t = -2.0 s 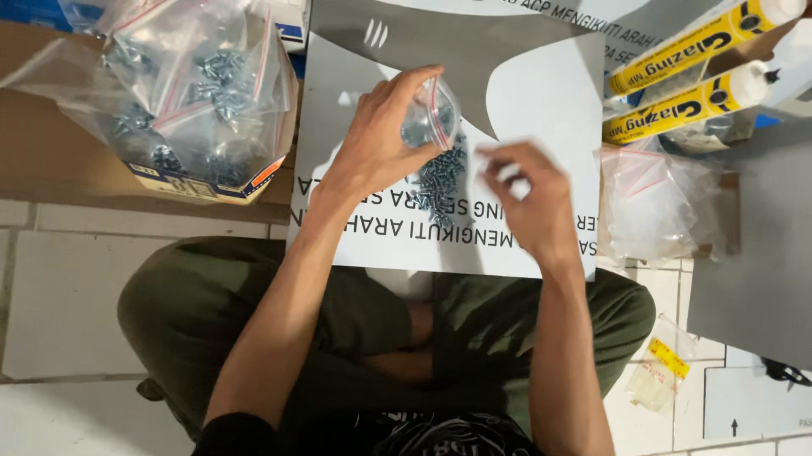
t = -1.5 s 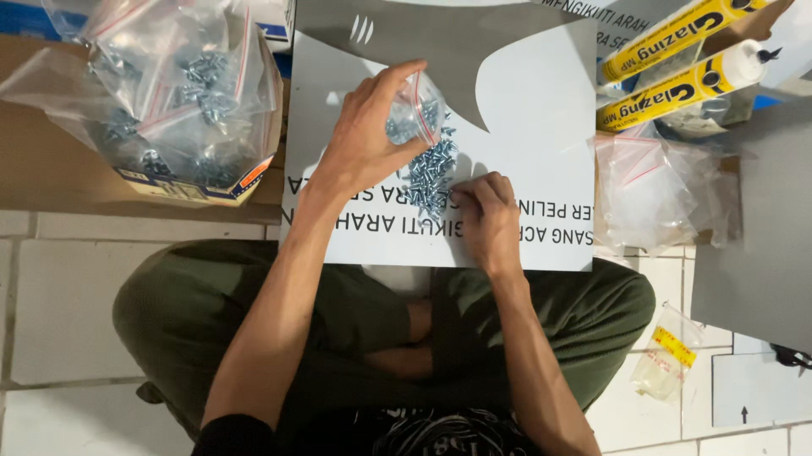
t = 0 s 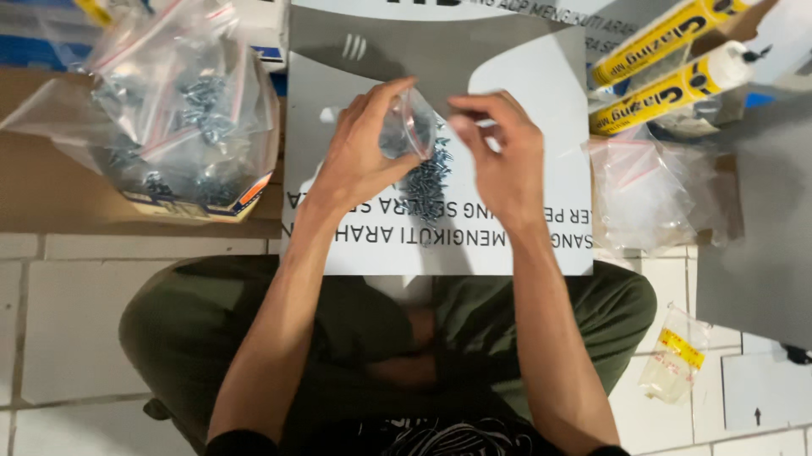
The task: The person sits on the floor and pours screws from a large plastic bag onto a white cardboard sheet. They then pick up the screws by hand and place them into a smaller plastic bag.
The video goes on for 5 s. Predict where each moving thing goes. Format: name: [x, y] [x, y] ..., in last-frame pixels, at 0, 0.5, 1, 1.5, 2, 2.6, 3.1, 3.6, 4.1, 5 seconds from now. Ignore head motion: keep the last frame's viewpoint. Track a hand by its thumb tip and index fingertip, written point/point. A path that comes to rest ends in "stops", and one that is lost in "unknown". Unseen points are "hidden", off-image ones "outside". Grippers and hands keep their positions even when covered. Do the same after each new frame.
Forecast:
right hand: [450, 116]/[449, 103] [461, 182]/[462, 174] [472, 190]/[471, 180] [486, 131]/[491, 122] [474, 124]/[459, 107] [477, 201]/[468, 188] [466, 143]/[449, 119] [485, 190]/[472, 177] [458, 135]/[441, 114] [455, 134]/[456, 122]

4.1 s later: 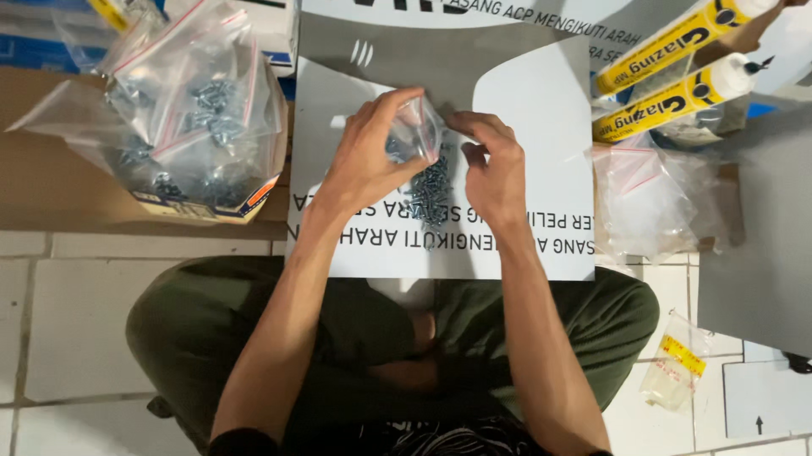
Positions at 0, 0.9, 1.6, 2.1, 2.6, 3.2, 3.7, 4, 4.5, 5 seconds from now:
right hand: [463, 141]/[446, 120] [461, 140]/[462, 129] [469, 172]/[454, 157] [460, 177]/[460, 174] [443, 124]/[441, 114] [467, 191]/[464, 186] [472, 140]/[461, 120] [460, 176]/[456, 170] [465, 176]/[467, 174] [466, 160]/[460, 139]

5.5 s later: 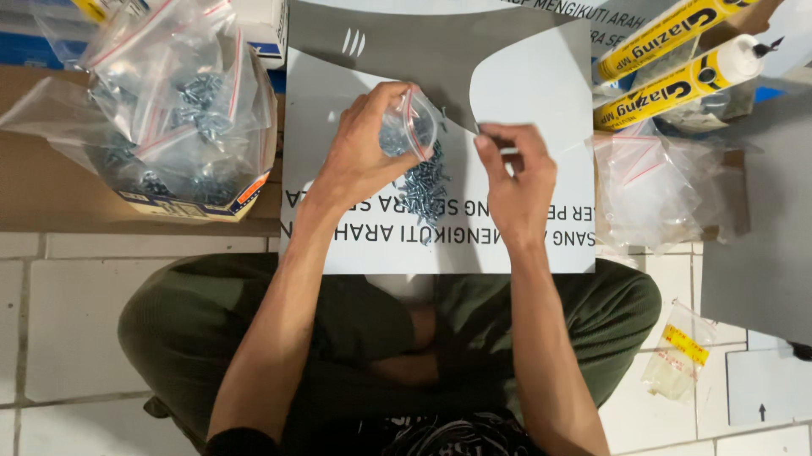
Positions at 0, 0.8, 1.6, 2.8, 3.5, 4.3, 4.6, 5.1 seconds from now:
right hand: [481, 137]/[483, 129] [465, 185]/[455, 172] [435, 135]/[438, 113] [439, 151]/[439, 132] [455, 211]/[449, 202] [447, 109]/[451, 101] [453, 115]/[460, 108] [442, 207]/[442, 189]

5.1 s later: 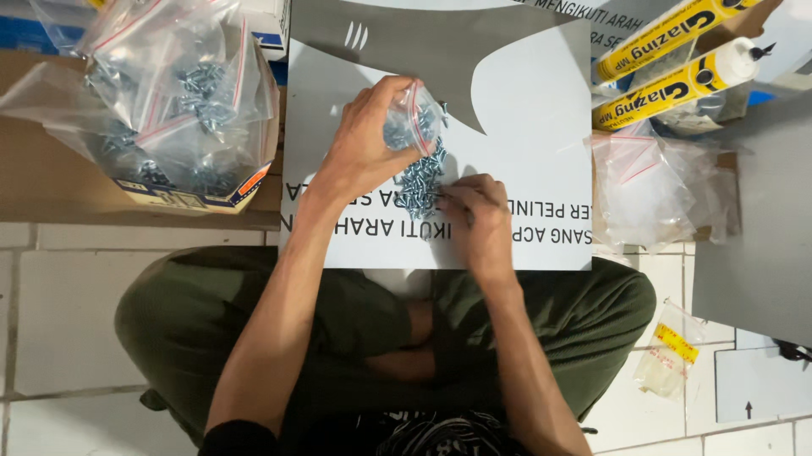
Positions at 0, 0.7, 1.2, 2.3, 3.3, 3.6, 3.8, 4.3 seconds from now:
small zip bag filled with screws: [411, 119] [408, 120] [405, 116] [412, 118] [432, 151] [448, 150] [444, 151] [334, 106]
left hand: [427, 150]/[417, 89] [425, 153]/[413, 88] [425, 149]/[412, 87] [417, 150]/[416, 85] [392, 120]/[417, 133] [450, 134]/[438, 136] [427, 120]/[426, 135] [246, 29]/[253, 32]
right hand: [442, 204]/[442, 185] [462, 191]/[457, 187] [457, 136]/[444, 126] [417, 152]/[426, 139] [460, 116]/[449, 120] [482, 123]/[473, 133] [475, 126]/[483, 127] [602, 144]/[623, 125]

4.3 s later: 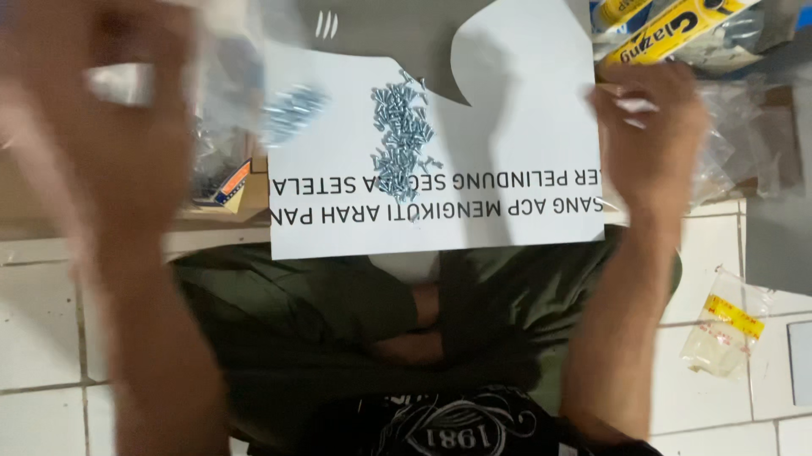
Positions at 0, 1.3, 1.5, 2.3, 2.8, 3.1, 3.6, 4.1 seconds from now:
small zip bag filled with screws: [273, 95] [149, 95] stops
small clear zip bag with red seal: hidden [465, 191] [478, 175] [460, 184] [492, 209] [445, 208] [320, 97] [324, 92]
left hand: [160, 33]/[163, 34] [450, 177]/[450, 173] [449, 192]/[447, 187] [487, 212]/[481, 211] [510, 268]/[491, 253] [485, 225]/[493, 196] [336, 126]/[305, 61] [353, 113]/[309, 40]
right hand: [587, 96]/[605, 70] [479, 235]/[477, 242] [494, 221]/[483, 222] [485, 217]/[480, 212] [506, 238]/[520, 204] [471, 245]/[470, 201] [448, 86]/[392, 55] [450, 114]/[451, 105]

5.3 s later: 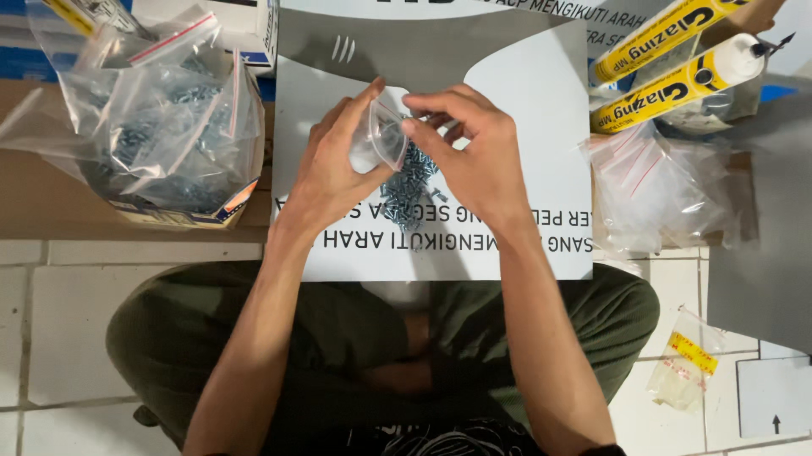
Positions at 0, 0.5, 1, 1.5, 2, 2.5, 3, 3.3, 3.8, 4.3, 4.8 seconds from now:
small clear zip bag with red seal: [378, 133] [358, 129] [356, 125] [360, 128] [365, 127] [361, 125] [368, 126] [367, 124] [374, 99] [366, 106] [369, 112]
left hand: [400, 158]/[383, 82] [386, 150]/[360, 76] [384, 148]/[359, 74] [384, 149]/[358, 75] [390, 151]/[363, 75] [388, 148]/[358, 77] [387, 148]/[364, 67] [381, 150]/[367, 74] [386, 140]/[363, 58] [372, 132]/[352, 68] [375, 146]/[362, 68]
right hand: [406, 126]/[402, 104] [470, 163]/[466, 161] [451, 114]/[441, 109] [460, 115]/[457, 107] [451, 117]/[445, 96] [452, 143]/[447, 122] [446, 105]/[443, 103] [358, 144]/[371, 139] [381, 129]/[381, 129] [472, 147]/[465, 135] [445, 173]/[450, 165]

